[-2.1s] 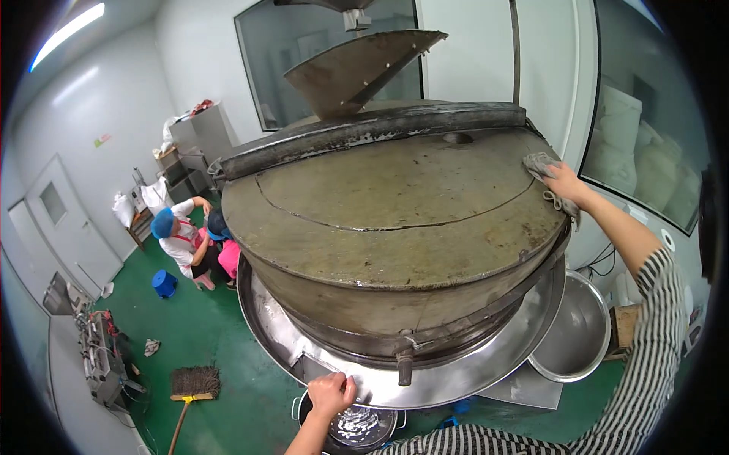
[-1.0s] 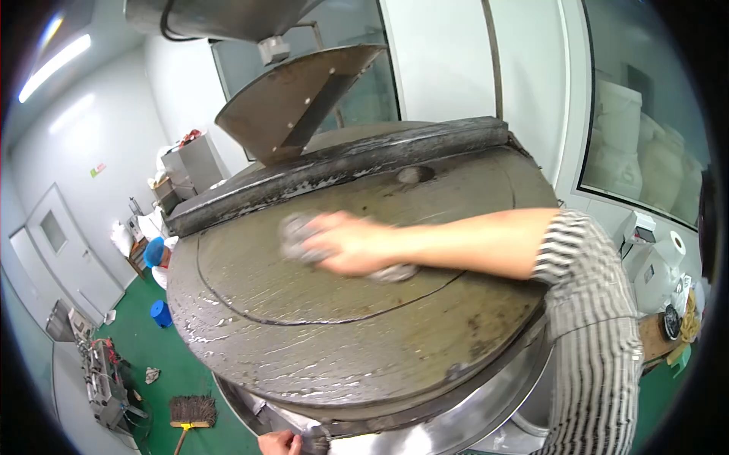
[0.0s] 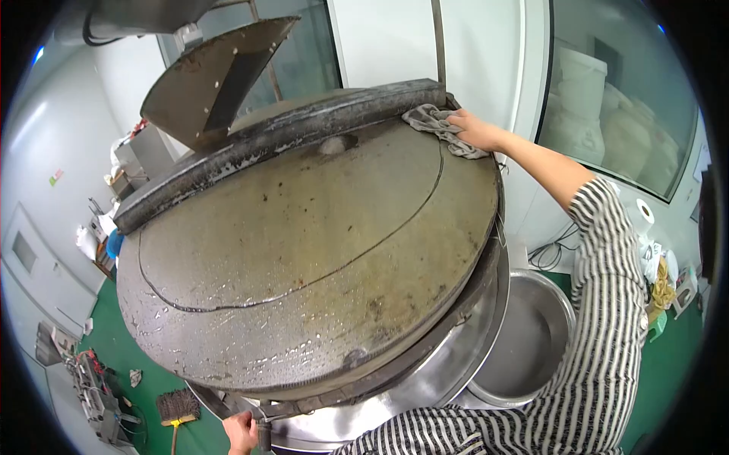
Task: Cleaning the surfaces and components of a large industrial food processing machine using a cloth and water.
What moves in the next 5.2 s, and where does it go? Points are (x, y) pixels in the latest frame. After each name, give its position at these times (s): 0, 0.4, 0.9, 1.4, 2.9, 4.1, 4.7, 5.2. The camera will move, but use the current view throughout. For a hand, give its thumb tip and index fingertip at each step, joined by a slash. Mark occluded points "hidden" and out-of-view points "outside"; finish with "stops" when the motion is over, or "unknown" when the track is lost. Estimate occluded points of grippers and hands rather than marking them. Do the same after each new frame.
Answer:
grey cleaning cloth: (444, 129) (420, 225) (263, 212) (280, 138) (161, 192) (192, 349) (542, 271) (520, 337)
left hand: (254, 417)/(245, 424) (259, 409)/(252, 420) (269, 413)/(264, 421) (268, 415)/(265, 417) (281, 412)/(276, 422) (256, 403)/(254, 414) (246, 401)/(245, 409) (239, 399)/(238, 410)
right hand: (462, 136)/(447, 124) (454, 241)/(420, 220) (277, 176)/(252, 160) (251, 140)/(252, 132) (140, 189)/(138, 182) (246, 382)/(225, 373) (556, 303)/(547, 288) (495, 364)/(502, 338)

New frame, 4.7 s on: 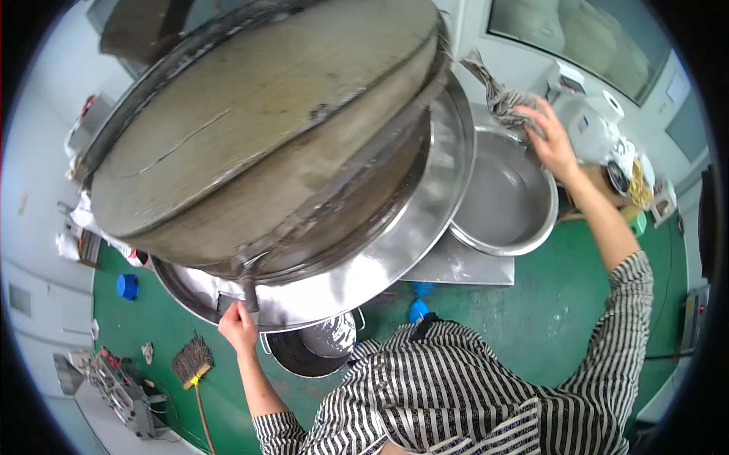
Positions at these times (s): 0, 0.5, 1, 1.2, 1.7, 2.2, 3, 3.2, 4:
grey cleaning cloth: (503, 98) (500, 198) (494, 197) (492, 194) (493, 153) (432, 129) (398, 67) (423, 101) (370, 63)
left hand: (240, 303)/(242, 314) (233, 304)/(236, 318) (234, 308)/(233, 323) (231, 311)/(231, 325) (234, 307)/(238, 324) (233, 311)/(236, 328) (218, 271)/(212, 279) (218, 257)/(213, 265) (191, 164)/(182, 173)
right hand: (527, 130)/(513, 111) (481, 226)/(482, 200) (480, 214)/(476, 193) (482, 214)/(482, 187) (502, 115)/(493, 126) (423, 150)/(427, 143) (394, 83)/(393, 80) (423, 119)/(425, 119) (368, 70)/(370, 65)

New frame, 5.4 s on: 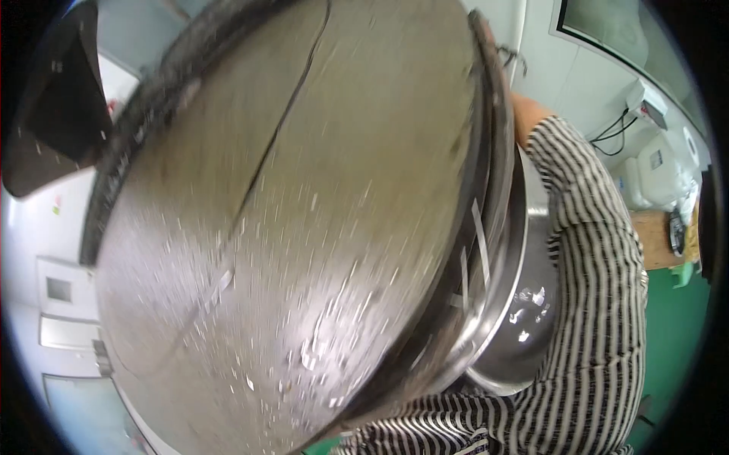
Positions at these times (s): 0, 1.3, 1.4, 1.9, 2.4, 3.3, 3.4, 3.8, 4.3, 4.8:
grey cleaning cloth: hidden (423, 86) (421, 83) (471, 186) (463, 296) (398, 378) (400, 375) (340, 394) (270, 383) (254, 370)
left hand: (180, 349)/(176, 351) (232, 392)/(232, 388) (231, 396)/(231, 392) (229, 395)/(233, 394) (245, 392)/(254, 397) (261, 406)/(266, 408) (263, 406)/(266, 407) (270, 412)/(272, 409) (283, 412)/(276, 412) (273, 401)/(273, 400)
right hand: (447, 127)/(450, 123) (421, 85)/(427, 74) (412, 82)/(412, 77) (448, 115)/(426, 133) (457, 253)/(447, 238) (428, 380)/(395, 369) (429, 379)/(396, 378) (367, 402)/(333, 397) (290, 392)/(268, 381) (264, 369)/(248, 363)

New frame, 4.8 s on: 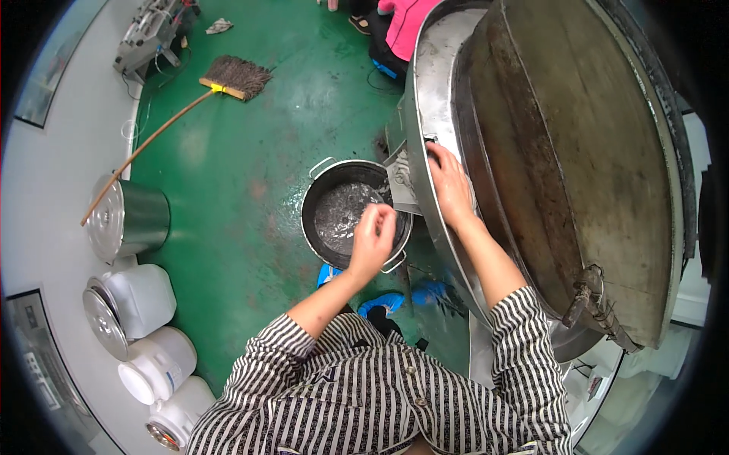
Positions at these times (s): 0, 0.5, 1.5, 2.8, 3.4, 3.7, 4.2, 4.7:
grey cleaning cloth: (412, 168) (417, 167) (399, 169) (403, 158) (399, 155) (406, 160) (407, 166) (408, 171)
left hand: (393, 218)/(393, 216) (403, 200)/(410, 183) (382, 187)/(391, 168) (377, 168)/(397, 166) (373, 170)/(382, 162) (398, 181)/(397, 167) (407, 182)/(407, 165) (400, 179)/(401, 168)
right hand: (427, 184)/(424, 160) (434, 200)/(431, 178) (431, 216)/(434, 203) (417, 168)/(409, 156) (415, 166)/(406, 152) (426, 167)/(422, 153) (423, 171)/(430, 154) (423, 174)/(426, 159)

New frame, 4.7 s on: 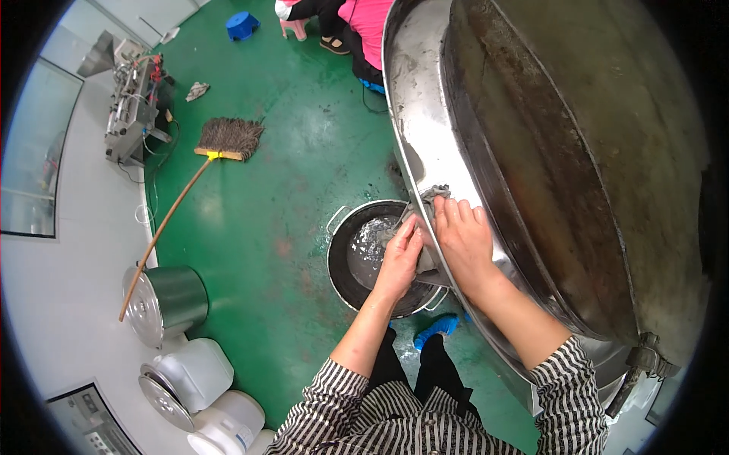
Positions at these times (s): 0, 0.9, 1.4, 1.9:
grey cleaning cloth: (425, 222) (421, 239) (434, 227) (437, 213)
left hand: (419, 231)/(418, 214) (412, 225)/(419, 218) (437, 241)/(438, 216) (435, 231)/(434, 202)
right hand: (442, 225)/(442, 205) (441, 192)/(452, 177) (452, 225)/(459, 221) (448, 238)/(453, 234)

